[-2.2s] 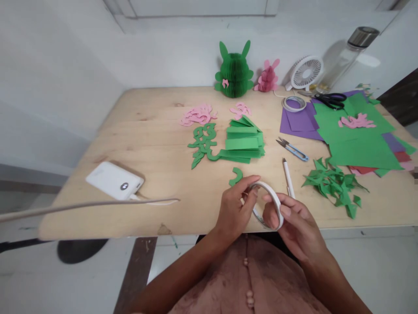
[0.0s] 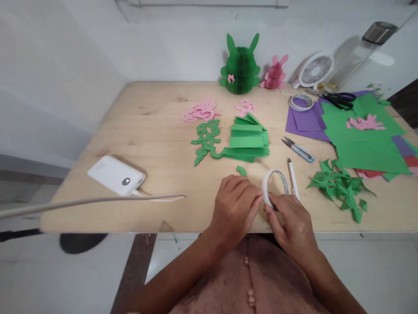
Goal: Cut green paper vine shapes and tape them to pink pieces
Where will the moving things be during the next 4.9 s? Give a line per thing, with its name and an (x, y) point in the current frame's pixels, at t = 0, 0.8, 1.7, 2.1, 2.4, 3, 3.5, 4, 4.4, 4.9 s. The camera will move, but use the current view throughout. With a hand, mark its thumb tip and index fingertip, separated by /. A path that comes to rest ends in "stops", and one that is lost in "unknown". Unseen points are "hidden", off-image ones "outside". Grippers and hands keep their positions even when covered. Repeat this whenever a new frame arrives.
white tape roll: (275, 188) (276, 190) (270, 191) (271, 191) (269, 192) (270, 193) (266, 194) (268, 192) (269, 195) (269, 199)
left hand: (259, 195)/(262, 198) (257, 198)/(258, 205) (261, 199)/(261, 200) (256, 195)/(259, 199) (255, 196)/(258, 200) (257, 198)/(258, 199) (252, 200)/(254, 205) (246, 192)/(249, 188) (253, 200)/(256, 204) (251, 204)/(257, 208)
right hand: (268, 208)/(263, 199) (268, 207)/(262, 197) (266, 207)/(259, 202) (265, 208)/(258, 201) (263, 208)/(257, 203) (265, 208)/(258, 201) (266, 204)/(262, 198) (268, 204)/(263, 201) (267, 209)/(263, 206) (269, 214)/(264, 208)

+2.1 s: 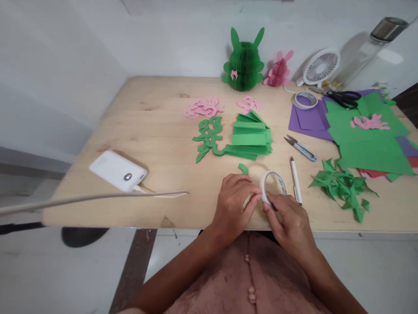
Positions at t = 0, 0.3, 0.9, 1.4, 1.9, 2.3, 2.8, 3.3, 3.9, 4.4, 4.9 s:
white tape roll: (274, 189) (272, 190) (273, 191) (269, 192) (271, 190) (272, 193) (272, 197) (270, 197) (272, 193) stops
left hand: (259, 193)/(262, 197) (257, 194)/(260, 198) (259, 196)/(260, 197) (255, 198)/(256, 202) (249, 190)/(252, 186) (256, 198)/(258, 201) (254, 201)/(259, 206) (254, 197)/(257, 200) (258, 194)/(260, 197) stops
right hand: (267, 206)/(261, 199) (266, 206)/(260, 201) (267, 206)/(260, 199) (269, 202)/(265, 196) (271, 202)/(266, 199) (270, 207)/(265, 204) (271, 212)/(266, 206) (268, 208)/(261, 203) (272, 206)/(264, 203) stops

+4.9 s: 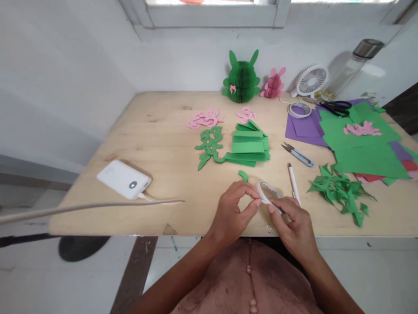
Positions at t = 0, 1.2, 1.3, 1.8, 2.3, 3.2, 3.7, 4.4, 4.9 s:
white tape roll: (270, 197) (268, 200) (268, 201) (266, 203) (266, 200) (278, 201) (283, 200) (290, 194) (294, 184)
left hand: (258, 199)/(259, 202) (251, 204)/(254, 206) (252, 206)/(253, 207) (251, 205)/(253, 207) (248, 202)/(252, 203) (233, 196)/(234, 178) (235, 191)/(236, 175) (249, 160)/(257, 143) (270, 145)/(265, 139)
right hand: (268, 208)/(264, 207) (266, 211)/(264, 207) (266, 212)/(263, 207) (266, 214)/(262, 209) (263, 212)/(260, 207) (275, 213)/(269, 206) (278, 212)/(275, 204) (284, 208)/(282, 202) (290, 201)/(288, 195)

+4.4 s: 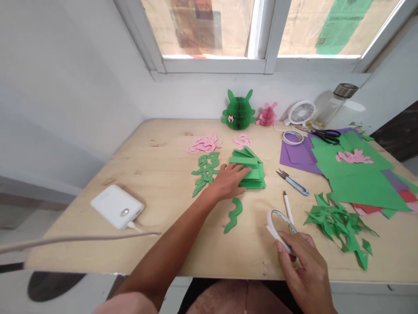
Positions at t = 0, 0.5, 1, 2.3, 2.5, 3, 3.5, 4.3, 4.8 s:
white tape roll: (282, 231) (285, 222) (282, 217) (287, 211) (286, 211) (289, 210) (289, 204) (287, 208) (287, 208)
bunch of folded green paper strips: (249, 171) (249, 169) (251, 169) (251, 170) (251, 169) (252, 171) (269, 166) stops
left hand: (244, 188)/(251, 170) (265, 172)/(260, 165) (243, 183)/(252, 173) (266, 163)/(257, 158) (265, 155)/(261, 147) (265, 156)/(260, 151) (278, 155)/(274, 153) (284, 210)/(288, 211) (344, 202)/(340, 192)
right hand: (278, 246)/(276, 238) (284, 238)/(281, 230) (280, 232)/(278, 226) (288, 225)/(284, 220) (287, 225)/(284, 220) (292, 223)/(286, 220) (286, 219)/(282, 216) (332, 213)/(329, 205) (371, 214)/(374, 208)

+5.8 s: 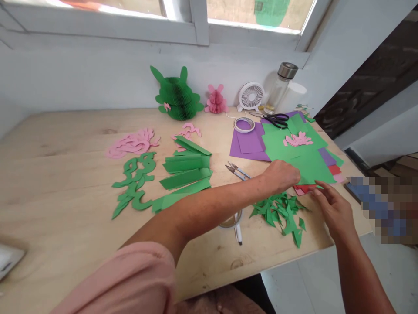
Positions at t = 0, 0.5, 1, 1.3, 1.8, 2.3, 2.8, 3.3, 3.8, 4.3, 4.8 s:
large green paper sheet: (307, 164) (306, 165) (321, 141) (320, 127) (321, 137) (318, 144) (324, 143) (319, 149) (319, 150) (321, 122) (327, 141)
purple paper sheets: (327, 157) (327, 157) (327, 157) (327, 157) (327, 157) (308, 159) (308, 159) (310, 158) (311, 158) (311, 139) (312, 147)
left hand: (287, 178)/(289, 181) (281, 167)/(283, 169) (291, 140)/(291, 144) (289, 127)/(288, 134) (291, 139)/(285, 145) (288, 145)/(289, 148) (291, 149)/(295, 147) (289, 154)/(292, 153) (293, 156)/(295, 155) (290, 139)/(288, 139) (294, 145)/(295, 145)
right hand: (313, 189)/(313, 182) (306, 186)/(304, 180) (323, 186)/(319, 179) (323, 184)/(321, 178) (324, 172)/(327, 174) (317, 162)/(316, 160) (321, 162)/(321, 160) (330, 163)/(329, 162) (336, 152)/(333, 150) (305, 164)/(305, 160) (275, 163)/(279, 153)

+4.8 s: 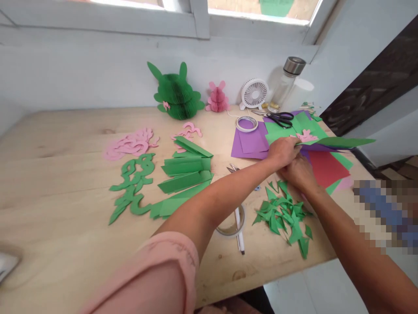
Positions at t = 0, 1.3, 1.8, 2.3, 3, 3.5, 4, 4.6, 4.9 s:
large green paper sheet: (336, 142) (332, 149) (336, 135) (336, 135) (332, 129) (334, 125) (332, 134) (334, 129) (330, 136)
purple paper sheets: (320, 148) (308, 163) (313, 158) (311, 152) (313, 152) (312, 148) (311, 141) (316, 143) (315, 147)
red paper sheet: (326, 167) (326, 167) (326, 167) (326, 167) (326, 167) (326, 167) (326, 167) (318, 161) (318, 163)
left hand: (300, 146)/(301, 147) (293, 151)/(296, 148) (296, 141)/(297, 139) (293, 140)/(293, 139) (291, 137)/(291, 137) (291, 134)/(292, 133) (291, 138)/(295, 134) (288, 140)/(289, 138) (287, 143)/(289, 140)
right hand: (280, 165)/(284, 155) (322, 178)/(312, 171) (306, 176)/(296, 166) (315, 161)/(309, 153) (307, 167)/(305, 158) (288, 161)/(289, 163) (301, 146)/(303, 150) (292, 180)/(294, 168) (293, 178)/(297, 170)

